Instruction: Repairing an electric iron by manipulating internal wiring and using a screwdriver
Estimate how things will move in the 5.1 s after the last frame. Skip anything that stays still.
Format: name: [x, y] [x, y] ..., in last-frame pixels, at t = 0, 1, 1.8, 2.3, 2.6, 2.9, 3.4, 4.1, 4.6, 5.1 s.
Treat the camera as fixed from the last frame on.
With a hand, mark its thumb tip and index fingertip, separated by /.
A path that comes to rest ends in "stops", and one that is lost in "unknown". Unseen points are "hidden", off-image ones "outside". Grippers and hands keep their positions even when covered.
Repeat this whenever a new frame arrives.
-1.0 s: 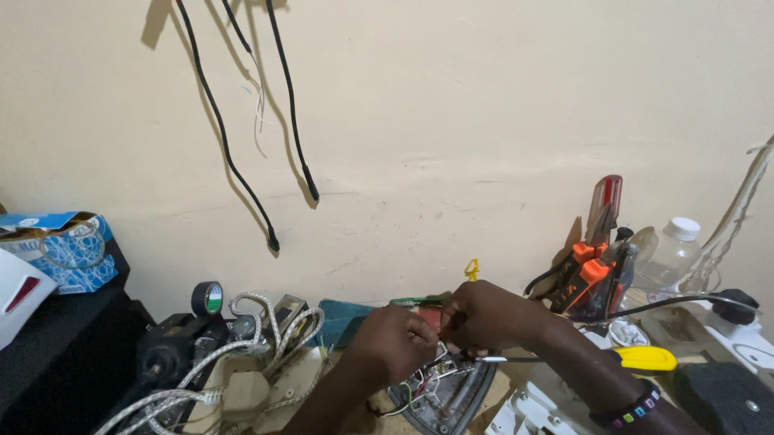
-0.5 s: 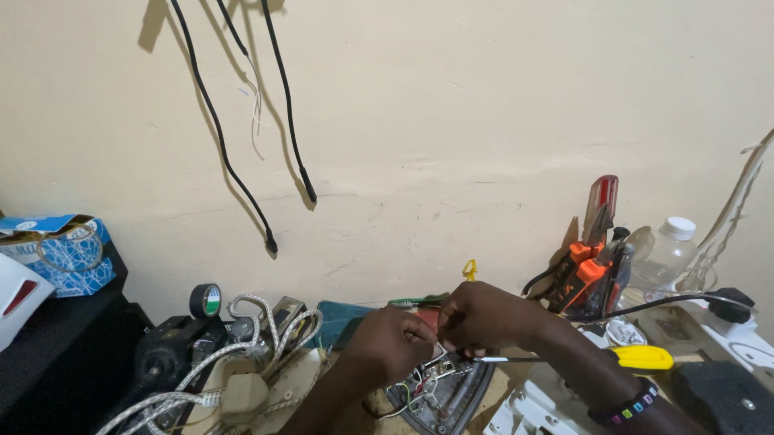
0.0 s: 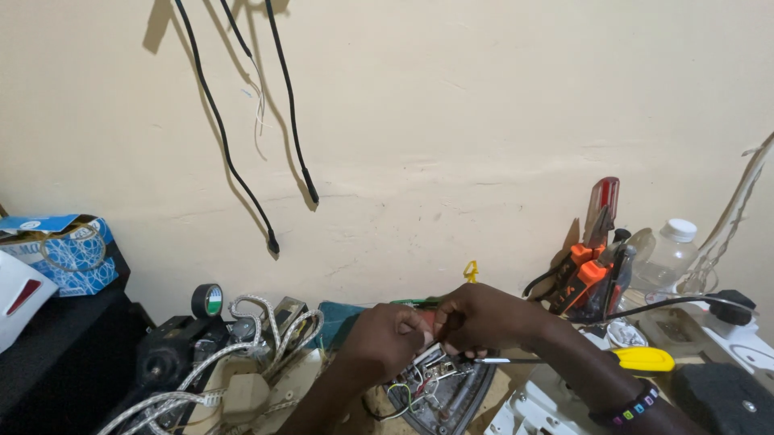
left hand: [426, 330]/[426, 343] [423, 337]/[422, 347] [431, 336]/[433, 340] [444, 346]/[446, 348] [439, 338]/[437, 344] [437, 336]/[436, 345] [437, 334]/[437, 343] [439, 341]/[443, 350] [440, 344]/[442, 349] [437, 347]/[437, 349]
right hand: [461, 340]/[445, 350] [445, 339]/[439, 339] [452, 346]/[445, 341] [464, 346]/[454, 349] [458, 346]/[452, 349] [450, 344]/[451, 351] [446, 349]/[459, 357] [456, 351]/[453, 358] [462, 340]/[450, 345] [463, 344]/[451, 350]

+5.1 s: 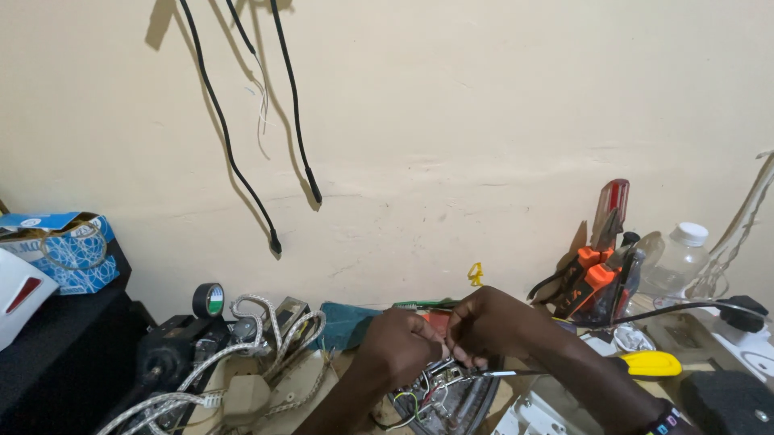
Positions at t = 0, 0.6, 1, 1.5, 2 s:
right hand: [468, 347]/[456, 352] [462, 340]/[453, 352] [471, 345]/[447, 339] stops

